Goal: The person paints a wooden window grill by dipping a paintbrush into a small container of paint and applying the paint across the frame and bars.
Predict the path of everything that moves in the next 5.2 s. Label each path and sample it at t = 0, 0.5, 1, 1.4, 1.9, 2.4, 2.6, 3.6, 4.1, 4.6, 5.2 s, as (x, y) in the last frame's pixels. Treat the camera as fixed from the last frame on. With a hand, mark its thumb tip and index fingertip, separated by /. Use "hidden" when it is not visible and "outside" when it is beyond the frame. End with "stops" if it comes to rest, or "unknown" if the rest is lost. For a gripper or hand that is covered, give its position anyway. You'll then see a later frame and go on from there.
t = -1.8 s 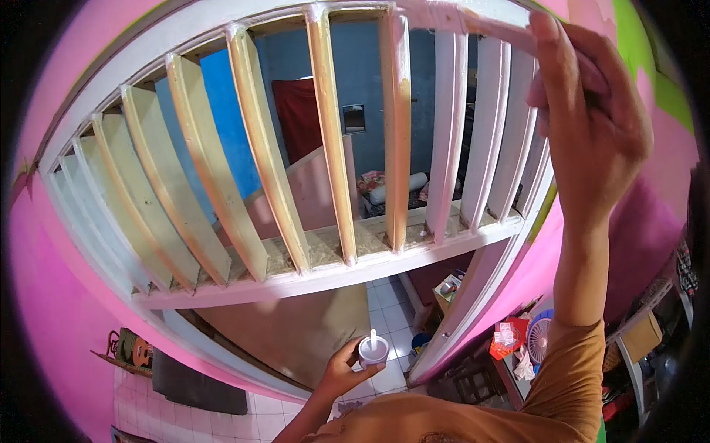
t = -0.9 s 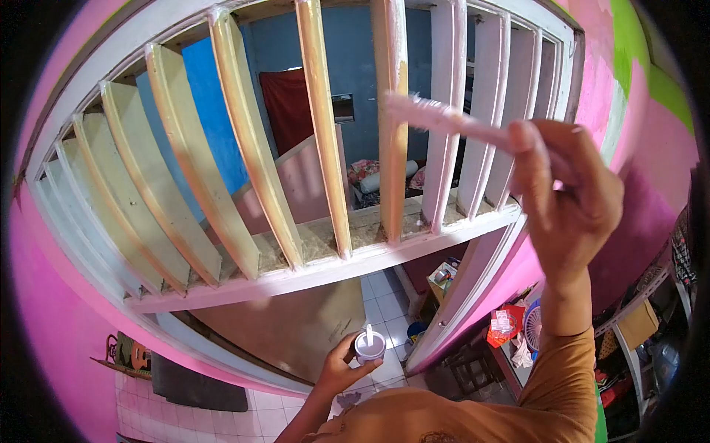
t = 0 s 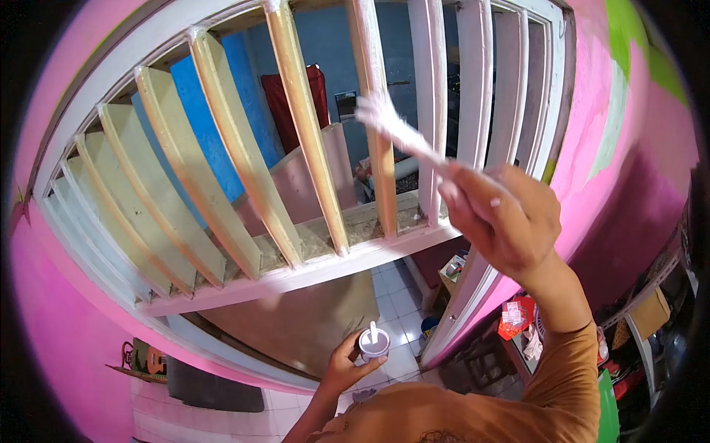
paint-covered paintbrush: (430, 156) (430, 170) (441, 154) (433, 301) (412, 309) (434, 288) (442, 287) (465, 250) (451, 176) (433, 181) (459, 117)
small paint can with stirrer: (374, 344) (379, 344) (382, 338) (381, 324) (389, 322) (390, 312) (397, 309) (405, 295) (399, 303) (388, 321) (380, 332)
left hand: (385, 360)/(373, 331) (389, 360)/(377, 328) (392, 354)/(380, 321) (391, 341)/(378, 306) (398, 338)/(388, 304) (399, 331)/(387, 295) (404, 328)/(392, 291) (416, 315)/(403, 275) (411, 322)/(398, 284) (398, 339)/(389, 304) (391, 349)/(381, 318)
right hand: (451, 183)/(466, 162) (445, 199)/(459, 183) (486, 161)/(487, 144) (464, 300)/(468, 286) (424, 318)/(415, 305) (458, 275)/(457, 274) (473, 269)/(468, 274) (501, 229)/(491, 242) (506, 176)/(492, 174) (472, 186)/(475, 172) (507, 114)/(504, 112)

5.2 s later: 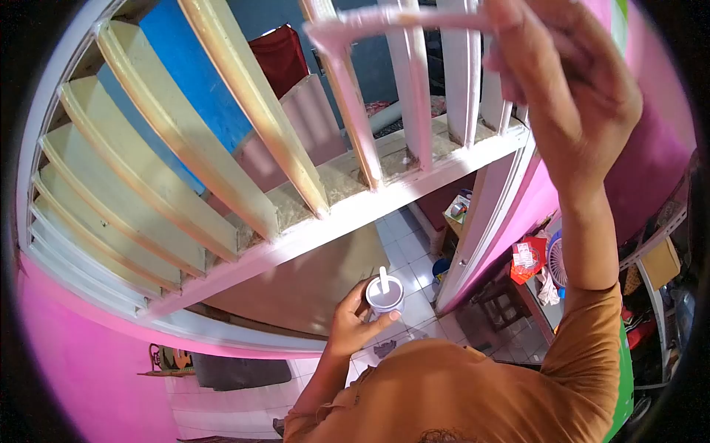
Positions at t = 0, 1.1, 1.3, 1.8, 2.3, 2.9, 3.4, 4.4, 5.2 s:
paint-covered paintbrush: (438, 19) (452, 195) (423, 175) (417, 152) (415, 199) (408, 134) (367, 99) outside (400, 201)
small paint can with stirrer: (384, 296) (385, 299) (386, 300) (381, 303) (377, 305) (374, 305) (373, 305) (372, 307) (367, 307)
left hand: (398, 314)/(384, 280) (398, 317)/(382, 284) (399, 319)/(384, 284) (393, 320)/(377, 288) (389, 322)/(376, 290) (386, 323)/(375, 291) (385, 323)/(376, 292) (385, 324)/(375, 294) (379, 322)/(367, 293)
right hand: (509, 8)/(504, 9) (484, 209)/(499, 199) (463, 179)/(470, 174) (474, 182)/(489, 159) (457, 230)/(426, 226) (466, 192)/(436, 186) (442, 134)/(394, 128) unknown

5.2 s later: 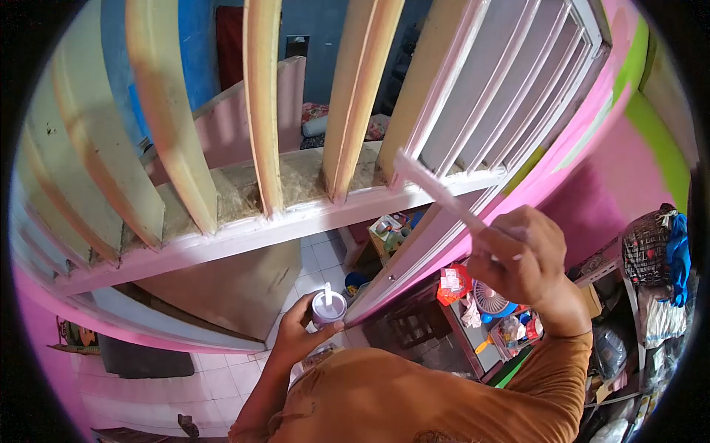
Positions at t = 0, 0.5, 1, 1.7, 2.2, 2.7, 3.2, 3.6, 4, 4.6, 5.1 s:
paint-covered paintbrush: (453, 205) (492, 191) (503, 181) (485, 189) (464, 182) (469, 194) (484, 185) (483, 176) (481, 163) (504, 169) (516, 140)
small paint can with stirrer: (328, 309) (333, 309) (341, 308) (345, 305) (352, 306) (352, 310) stops
left hand: (343, 326)/(328, 294) (349, 327)/(334, 296) (356, 323)/(338, 294) (363, 320)/(340, 290) (369, 321)/(344, 292) (370, 323)/(344, 297) (374, 322)/(350, 296) (377, 324)/(353, 298) (380, 326)/(356, 300) (376, 323)/(353, 298) (375, 323)/(352, 297)
right hand: (484, 229)/(492, 225) (517, 217)/(530, 210) (519, 205)/(530, 199) (493, 205)/(504, 196) (469, 210)/(484, 190) (468, 219)/(482, 204) (484, 212)/(500, 197) (483, 199)/(496, 185) (480, 189)/(490, 170) (502, 190)/(516, 177) (515, 160)/(524, 147)

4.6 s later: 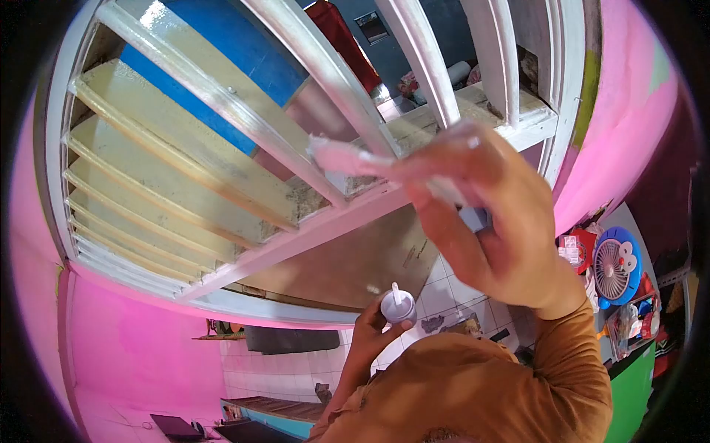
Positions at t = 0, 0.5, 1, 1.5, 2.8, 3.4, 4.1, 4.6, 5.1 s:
paint-covered paintbrush: (383, 166) (336, 125) (299, 118) (273, 73) (319, 121) (259, 47) (178, 25) outside (140, 12)
right hand: (419, 195)/(399, 177) (392, 142)/(364, 122) (357, 123)/(339, 115) (333, 82)/(324, 71) (390, 150)/(368, 130) (356, 108)/(339, 83) (253, 42)/(240, 10) (323, 71)/(322, 52) (219, 29)/(226, 12)

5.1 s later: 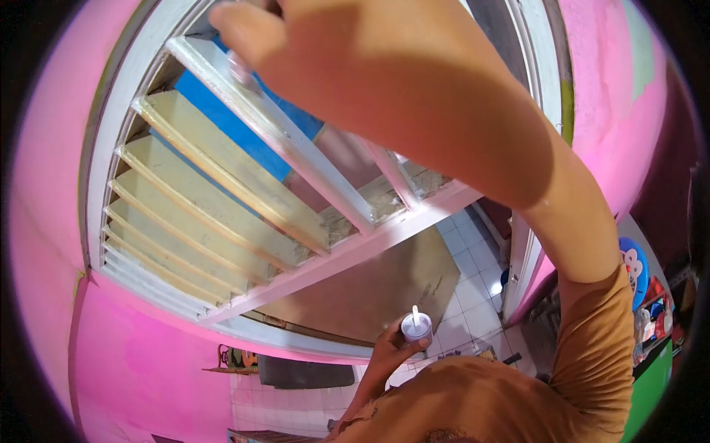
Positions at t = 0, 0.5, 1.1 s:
paint-covered paintbrush: (241, 64) (270, 88) (251, 46)
right hand: (302, 93)/(305, 81) (337, 106)/(343, 99) (312, 74)/(322, 72)

